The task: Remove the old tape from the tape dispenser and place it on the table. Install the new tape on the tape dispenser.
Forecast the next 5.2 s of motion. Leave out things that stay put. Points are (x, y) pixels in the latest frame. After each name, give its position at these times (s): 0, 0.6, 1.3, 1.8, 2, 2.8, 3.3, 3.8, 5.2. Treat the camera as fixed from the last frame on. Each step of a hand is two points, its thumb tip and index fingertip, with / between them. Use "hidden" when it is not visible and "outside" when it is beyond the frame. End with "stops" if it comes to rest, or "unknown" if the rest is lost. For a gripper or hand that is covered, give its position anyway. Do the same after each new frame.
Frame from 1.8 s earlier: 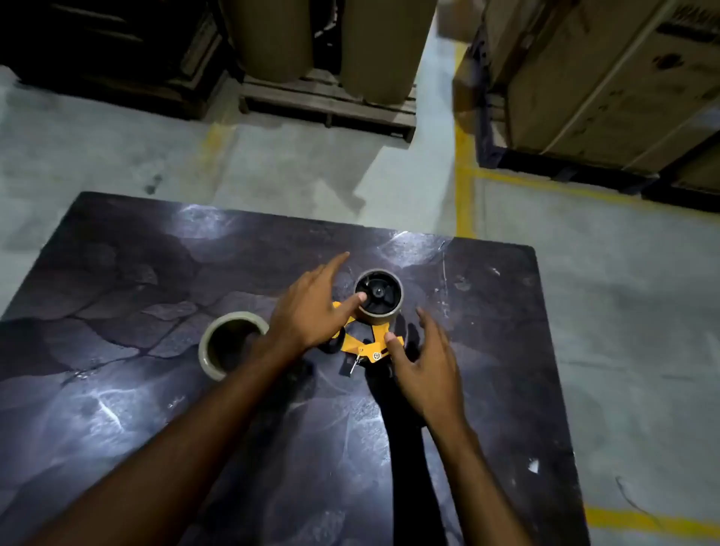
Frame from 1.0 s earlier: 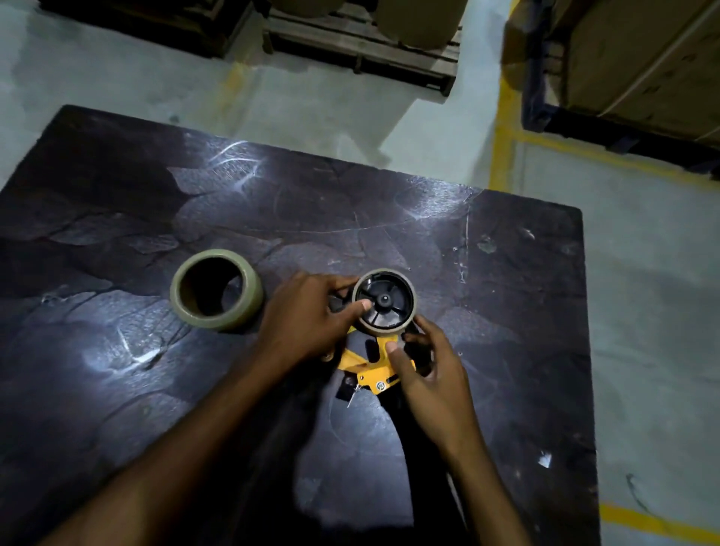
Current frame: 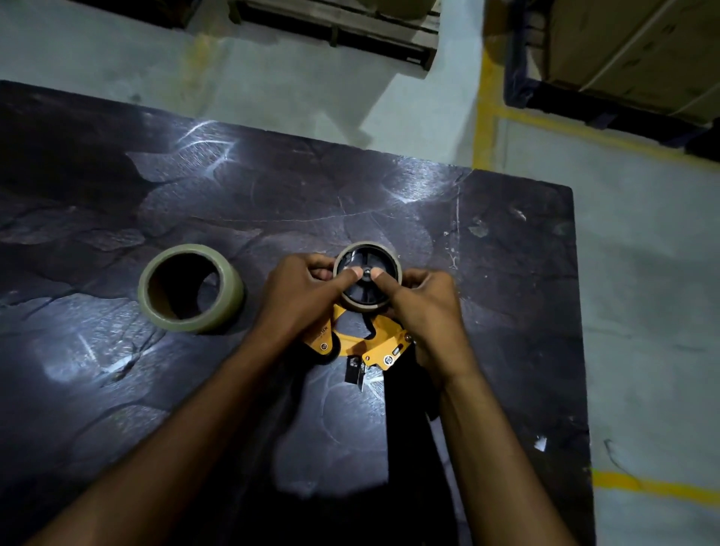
yellow and black tape dispenser: (378, 342) (378, 343) (373, 348) (372, 343) (372, 343) (333, 363) (328, 363) (338, 361) (314, 335)
thin, nearly empty tape roll: (367, 276) (364, 274) (357, 282) (384, 268) (422, 246) (391, 237) (440, 240) stops
full yellowish clear tape roll: (190, 288) (190, 288) (190, 288) (190, 288) (190, 288) (190, 288) (191, 285) (279, 231) (350, 250)
left hand: (364, 268)/(353, 276) (357, 266)/(340, 259) (350, 271)/(325, 257) (323, 257)/(330, 254) (328, 267)/(326, 253) (293, 305)/(276, 279) (285, 307)/(272, 282) (287, 306)/(277, 283) (269, 237)/(290, 233)
right hand: (366, 270)/(372, 290) (361, 271)/(385, 269) (358, 267)/(373, 268) (415, 246)/(393, 255) (456, 239)/(437, 245) (402, 218)/(406, 202) (201, 263)/(194, 255) (297, 219)/(290, 205) (372, 223)/(355, 214)

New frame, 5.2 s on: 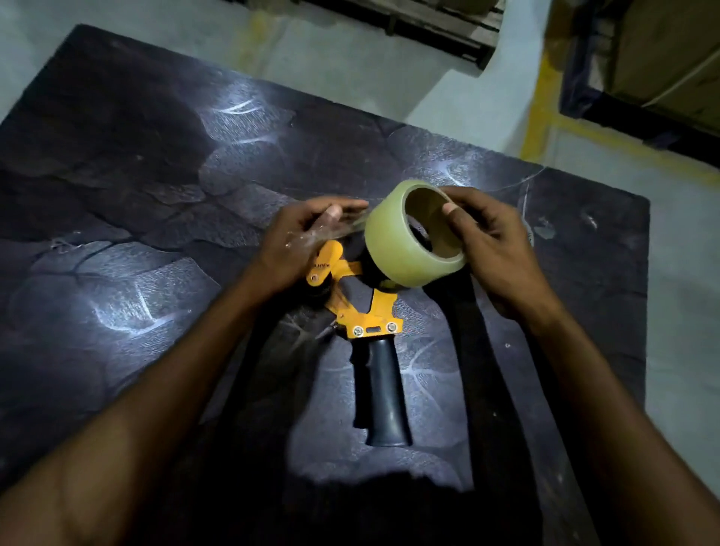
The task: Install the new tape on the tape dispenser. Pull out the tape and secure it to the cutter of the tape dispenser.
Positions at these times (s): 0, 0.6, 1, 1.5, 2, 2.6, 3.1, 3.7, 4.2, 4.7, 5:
yellow and black tape dispenser: (367, 316) (358, 301) (360, 302) (348, 318) (339, 332) (336, 337) (335, 339) (319, 359) stops
full yellowish clear tape roll: (416, 233) (415, 245) (412, 247) (401, 273) (390, 282) (386, 284) (387, 283) (361, 296) (358, 292) stops
left hand: (337, 208)/(355, 208) (376, 199)/(384, 211) (380, 221)/(389, 212) (367, 234)/(384, 220) (353, 242)/(368, 228) (304, 270)/(310, 255) (294, 329)/(288, 313) (259, 344)/(247, 338) (240, 339)/(251, 337) (269, 382)/(270, 298) (270, 376)/(269, 297)
right hand: (446, 207)/(429, 195) (438, 206)/(420, 198) (444, 215)/(427, 204) (443, 257)/(429, 243) (432, 268)/(427, 261) (406, 313)/(432, 283) (406, 310)/(433, 281) (310, 363)/(407, 286) stops

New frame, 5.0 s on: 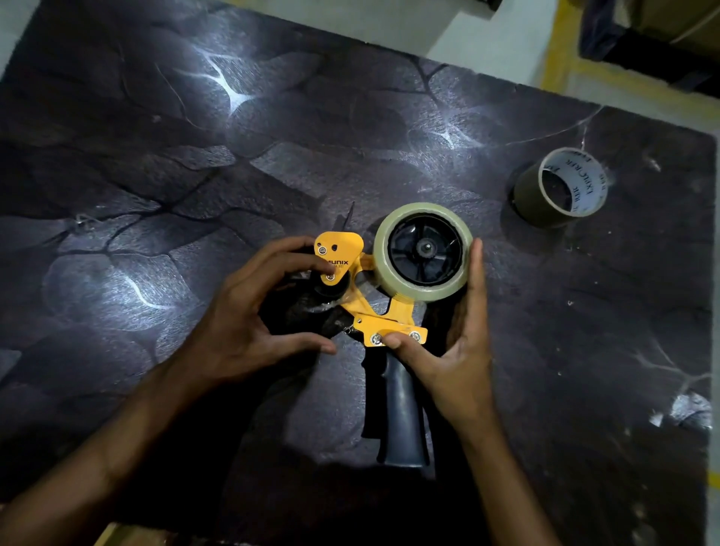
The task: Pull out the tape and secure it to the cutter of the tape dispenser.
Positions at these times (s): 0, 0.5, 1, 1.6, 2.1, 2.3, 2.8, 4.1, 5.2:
yellow and black tape dispenser: (386, 323) (387, 323) (383, 303) (384, 268) (381, 265) (381, 265) (385, 265) (399, 263) (397, 282)
full yellowish clear tape roll: (423, 251) (422, 249) (421, 232) (422, 202) (418, 198) (418, 198) (422, 199) (438, 202) (433, 208)
left hand: (337, 348)/(327, 263) (330, 297)/(323, 256) (323, 284)/(307, 263) (298, 252)/(291, 246) (322, 247)/(321, 195) (334, 249)/(325, 208) (335, 240)/(327, 202) (302, 240)/(300, 231) (311, 260)/(312, 253)
right hand: (380, 331)/(470, 244) (380, 327)/(472, 243) (383, 304)/(478, 239) (391, 258)/(483, 212) (391, 254)/(478, 213) (387, 257)/(476, 211) (377, 280)/(417, 288) (380, 298)/(401, 315) (378, 314)/(398, 329)

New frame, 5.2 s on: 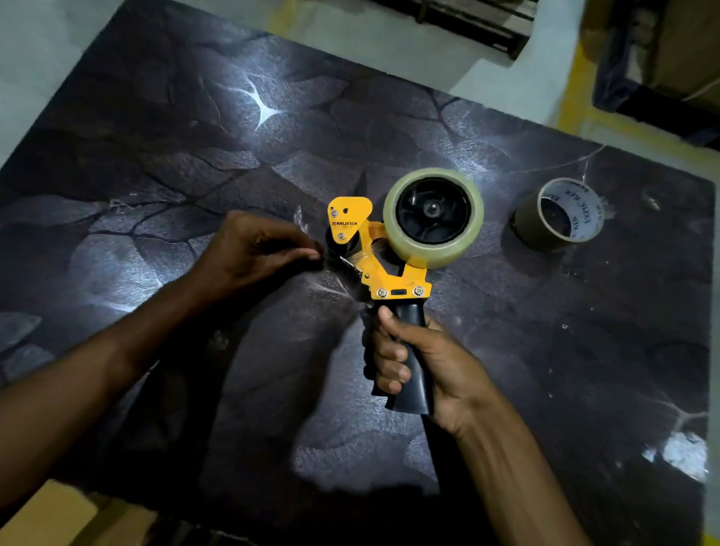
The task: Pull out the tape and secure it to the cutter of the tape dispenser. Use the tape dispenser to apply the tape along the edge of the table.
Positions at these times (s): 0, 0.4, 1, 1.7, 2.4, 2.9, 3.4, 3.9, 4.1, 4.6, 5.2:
yellow and black tape dispenser: (395, 283) (410, 279) (398, 304) (390, 301) (438, 393) (435, 400) outside outside outside outside outside
full yellowish clear tape roll: (433, 216) (458, 207) (437, 216) (436, 214) (477, 302) (457, 309) (583, 490) outside outside outside outside
left hand: (318, 258)/(319, 252) (283, 251)/(317, 242) (295, 258)/(312, 236) (309, 293)/(315, 253) (335, 358)/(344, 266) (354, 384)/(348, 290) (414, 537)/(439, 413) outside/(474, 505) outside/(496, 545) outside outside
right hand: (374, 311)/(392, 327) (384, 309)/(395, 323) (373, 333)/(394, 365) (382, 327)/(371, 353) (412, 417)/(461, 466) (415, 428)/(447, 466) outside outside outside outside outside

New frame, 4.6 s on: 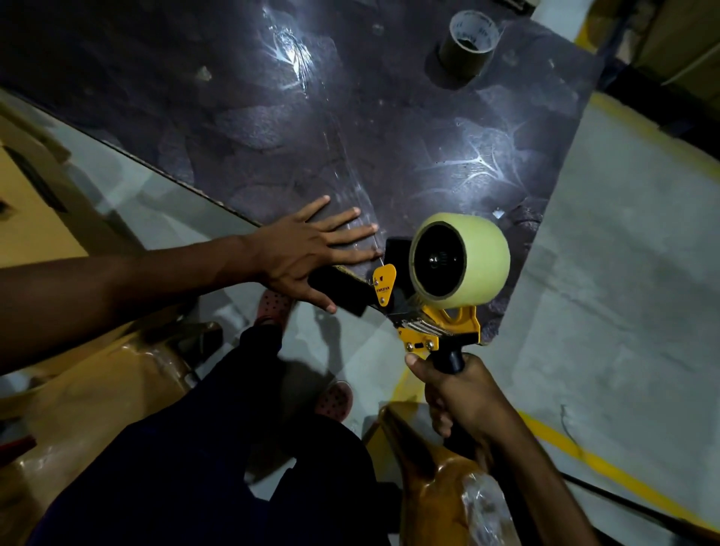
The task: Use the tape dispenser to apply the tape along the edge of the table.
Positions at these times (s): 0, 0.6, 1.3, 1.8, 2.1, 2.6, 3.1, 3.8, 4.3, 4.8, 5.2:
yellow and black tape dispenser: (431, 330) (441, 358) (435, 385) (430, 382) (435, 399) (427, 405) (420, 414) (404, 395) (405, 396) (402, 390) (407, 423)
full yellowish clear tape roll: (458, 260) (470, 287) (456, 318) (457, 317) (467, 331) (459, 342) (448, 351) (436, 336) (427, 339) (434, 337) (445, 366)
left hand: (338, 308)/(380, 244) (338, 323)/(380, 252) (339, 332)/(386, 269) (340, 332)/(387, 266) (337, 341)/(387, 264) (337, 343)/(387, 265) stops
right hand: (408, 356)/(444, 384) (410, 391)/(444, 411) (412, 411)/(437, 431) (403, 405)/(434, 437) (407, 414)/(433, 444) (400, 425)/(422, 458) (395, 432)/(410, 458) (380, 414)/(394, 439) (376, 409)/(387, 435) (377, 410)/(384, 437) (376, 441)/(392, 466)

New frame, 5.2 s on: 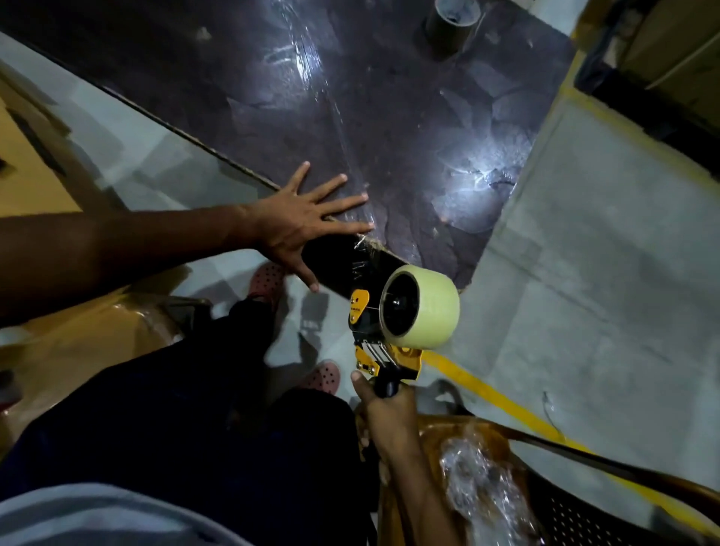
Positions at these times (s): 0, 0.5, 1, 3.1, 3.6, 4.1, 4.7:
yellow and black tape dispenser: (381, 358) (381, 336) (375, 345) (368, 383) (371, 373) (377, 393) (446, 255)
full yellowish clear tape roll: (419, 306) (410, 282) (414, 294) (397, 333) (390, 322) (412, 348) (509, 216)
right hand: (352, 375)/(365, 395) (356, 354)/(367, 379) (347, 361)/(356, 387) (344, 398)/(355, 424) (356, 395)/(358, 413) (355, 404)/(363, 430) (428, 275)/(403, 299)

